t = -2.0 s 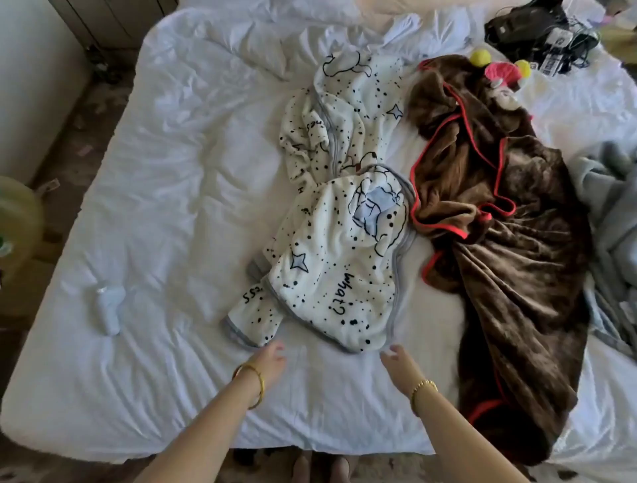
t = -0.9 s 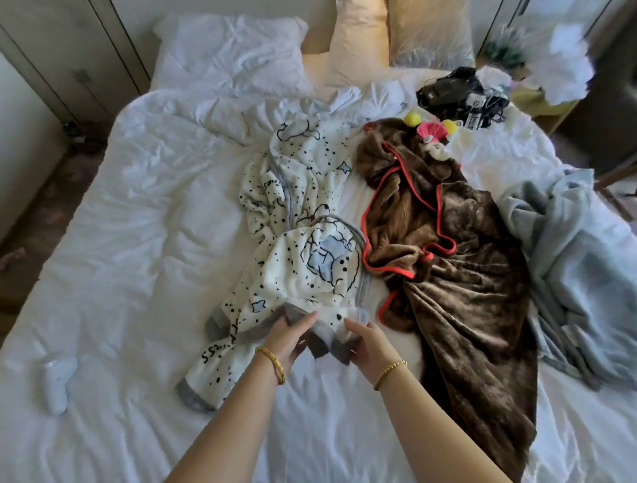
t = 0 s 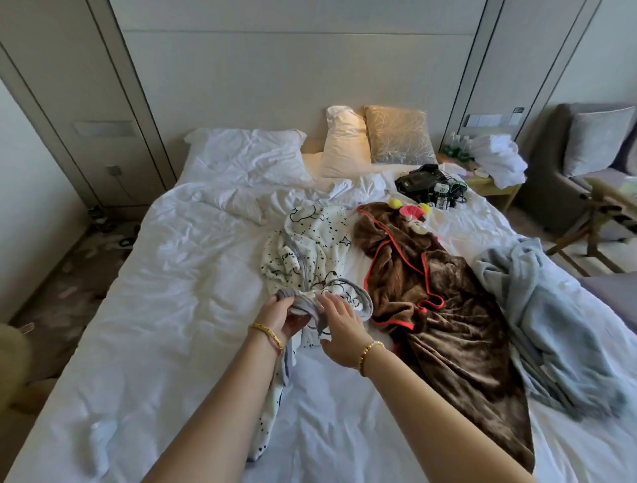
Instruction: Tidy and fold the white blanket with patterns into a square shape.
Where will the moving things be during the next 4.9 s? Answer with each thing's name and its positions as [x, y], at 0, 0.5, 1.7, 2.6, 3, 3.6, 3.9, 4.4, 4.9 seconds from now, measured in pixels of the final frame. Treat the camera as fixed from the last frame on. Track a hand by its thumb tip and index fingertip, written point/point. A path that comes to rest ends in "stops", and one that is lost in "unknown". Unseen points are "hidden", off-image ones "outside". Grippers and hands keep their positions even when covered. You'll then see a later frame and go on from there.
white patterned blanket with grey trim: [311, 277] [307, 280] [316, 285] [326, 276] [329, 277] [327, 286] [303, 291] [323, 293] [319, 278]
left hand: [296, 297]/[300, 298] [316, 289]/[317, 289] [316, 277]/[315, 272] [321, 157]/[318, 177] [308, 188]/[313, 198] [323, 192]/[323, 198] [324, 202]/[328, 211] [321, 254]/[322, 245] [297, 212]/[297, 241]
right hand: [324, 337]/[316, 297] [324, 268]/[327, 276] [337, 285]/[319, 268] [324, 147]/[317, 158] [368, 143]/[357, 150] [368, 176]/[364, 184] [305, 202]/[305, 206] [328, 150]/[331, 168] [370, 142]/[361, 155]

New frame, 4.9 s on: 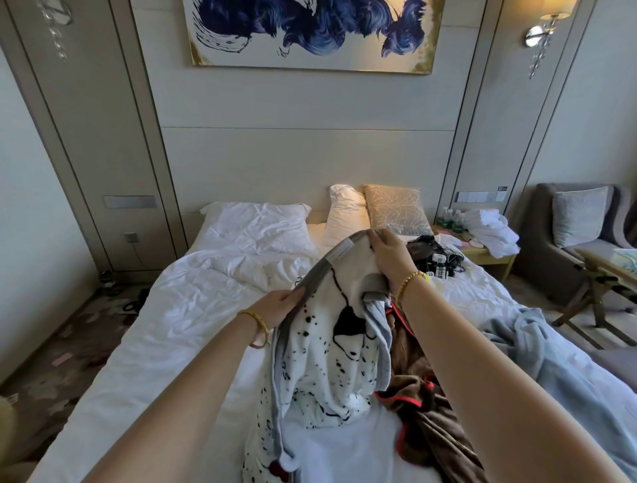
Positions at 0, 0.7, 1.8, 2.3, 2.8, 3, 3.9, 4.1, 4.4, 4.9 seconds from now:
white patterned blanket with grey trim: [323, 349] [334, 357] [316, 371] [321, 363] [325, 368] [323, 369] [320, 359] [324, 369] [311, 382] [313, 374]
left hand: [306, 287]/[305, 313] [328, 309]/[325, 315] [322, 292]/[322, 285] [263, 324]/[261, 326] [307, 306]/[294, 326] [329, 307]/[325, 313] [290, 314]/[282, 328] [305, 306]/[302, 316] [315, 314]/[304, 319] [310, 322]/[302, 314]
right hand: [367, 230]/[361, 239] [357, 229]/[352, 240] [329, 295]/[328, 308] [354, 270]/[361, 284] [377, 287]/[373, 291] [345, 306]/[341, 284] [362, 283]/[366, 293] [336, 328]/[345, 293] [311, 334]/[313, 330] [320, 311]/[330, 315]

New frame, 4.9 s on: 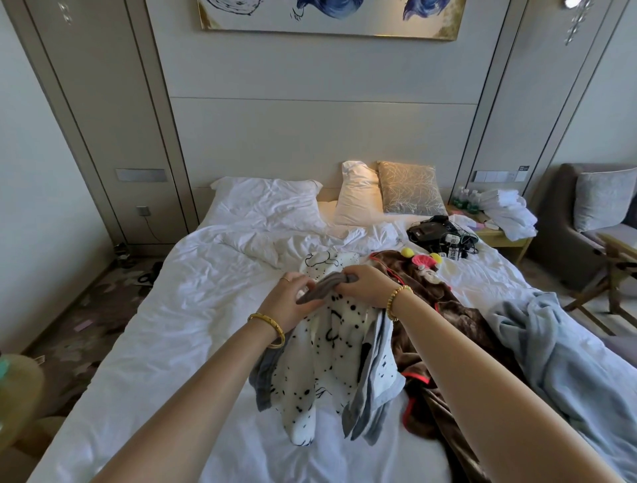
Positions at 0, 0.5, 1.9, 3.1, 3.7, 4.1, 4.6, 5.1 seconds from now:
white patterned blanket with grey trim: [326, 349] [332, 337] [323, 341] [332, 350] [317, 352] [332, 346] [319, 349] [327, 350]
left hand: [324, 297]/[317, 289] [293, 277]/[293, 292] [313, 312]/[308, 308] [300, 240]/[311, 265] [316, 318]/[308, 322] [326, 294]/[335, 294] [313, 351]/[305, 342] [290, 335]/[297, 327]
right hand: [335, 287]/[345, 291] [349, 278]/[355, 282] [344, 270]/[348, 270] [322, 340]/[338, 301] [320, 301]/[326, 302] [326, 367]/[327, 361] [352, 293]/[346, 295] [361, 374]/[366, 369]

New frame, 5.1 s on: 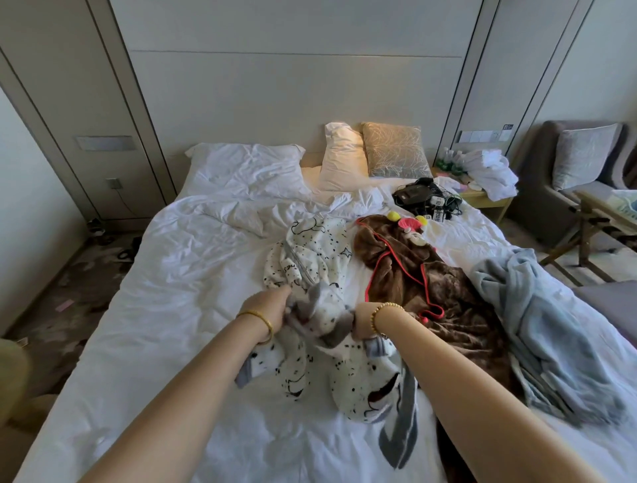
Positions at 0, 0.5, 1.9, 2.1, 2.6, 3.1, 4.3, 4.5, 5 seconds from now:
white patterned blanket with grey trim: [318, 314] [305, 169] [303, 333] [309, 355] [354, 215] [343, 330] [333, 340] [336, 369] [342, 382]
left hand: [280, 302]/[287, 294] [254, 116]/[250, 98] [270, 430]/[268, 436] [267, 426]/[275, 435] [287, 110]/[310, 100] [287, 461]/[286, 454] [255, 464]/[259, 467] [292, 439]/[306, 398] [298, 391]/[301, 360]
right hand: [353, 334]/[358, 330] [345, 97]/[344, 77] [372, 425]/[365, 403] [380, 411]/[376, 400] [401, 103]/[387, 82] [400, 442]/[400, 443] [372, 439]/[356, 436] [371, 421]/[353, 421] [348, 408]/[349, 415]

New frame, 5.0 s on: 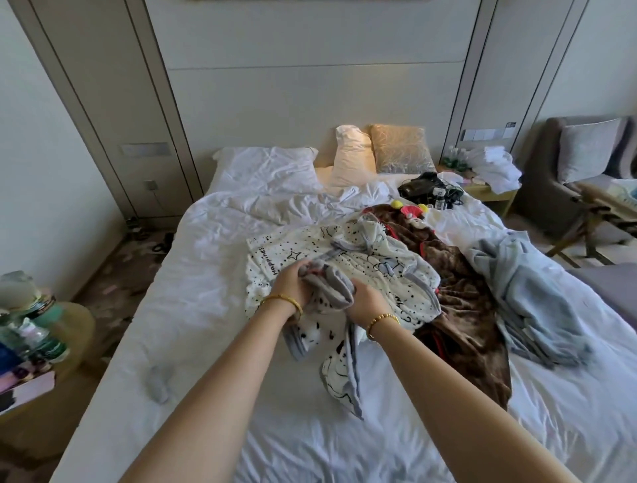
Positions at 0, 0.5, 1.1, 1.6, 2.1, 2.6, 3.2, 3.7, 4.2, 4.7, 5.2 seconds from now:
white patterned blanket with grey trim: [338, 279] [329, 292] [330, 298] [329, 304] [336, 297] [331, 299] [335, 298] [334, 297] [336, 298] [333, 302] [341, 304]
left hand: [308, 280]/[311, 265] [277, 286]/[281, 247] [290, 271]/[286, 270] [309, 330]/[300, 285] [312, 290]/[319, 285] [331, 317]/[322, 285] [319, 296]/[316, 308] [356, 326]/[351, 323] [309, 262]/[302, 284] [271, 306]/[273, 304] [276, 272]/[278, 262]
right hand: [342, 297]/[343, 301] [377, 292]/[363, 289] [353, 314]/[354, 317] [384, 294]/[365, 296] [341, 318]/[347, 313] [362, 293]/[353, 297] [354, 285]/[354, 314] [370, 292]/[365, 294] [312, 324]/[326, 324] [357, 280]/[362, 287] [349, 338]/[353, 333]

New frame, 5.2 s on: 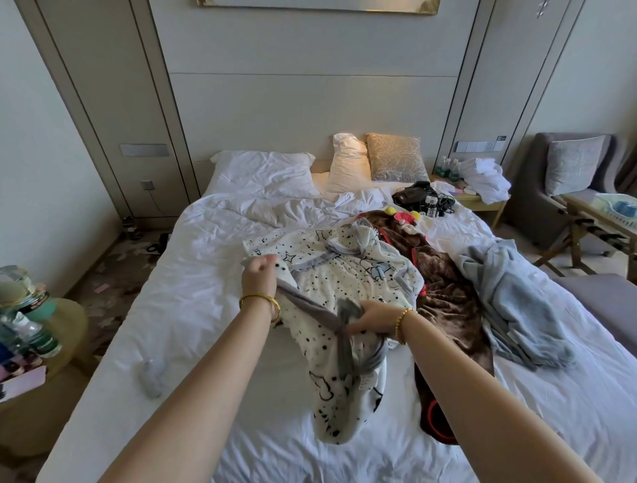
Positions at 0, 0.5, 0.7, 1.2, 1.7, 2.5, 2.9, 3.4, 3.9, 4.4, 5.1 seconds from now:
left hand: [272, 267]/[275, 258] [327, 268]/[337, 277] [321, 273]/[318, 280] [313, 261]/[317, 268] [312, 268]/[320, 271] [314, 273]/[322, 285] [317, 273]/[324, 286] [325, 278]/[327, 280] [319, 271]/[329, 267] [328, 230]/[328, 226] [343, 229]/[351, 221]
right hand: [340, 331]/[344, 327] [331, 269]/[327, 286] [321, 297]/[318, 298] [328, 273]/[323, 272] [329, 283]/[320, 276] [353, 262]/[354, 284] [326, 272]/[324, 283] [325, 292]/[320, 289] [338, 283]/[343, 274] [340, 289]/[336, 271] [365, 264]/[364, 273]

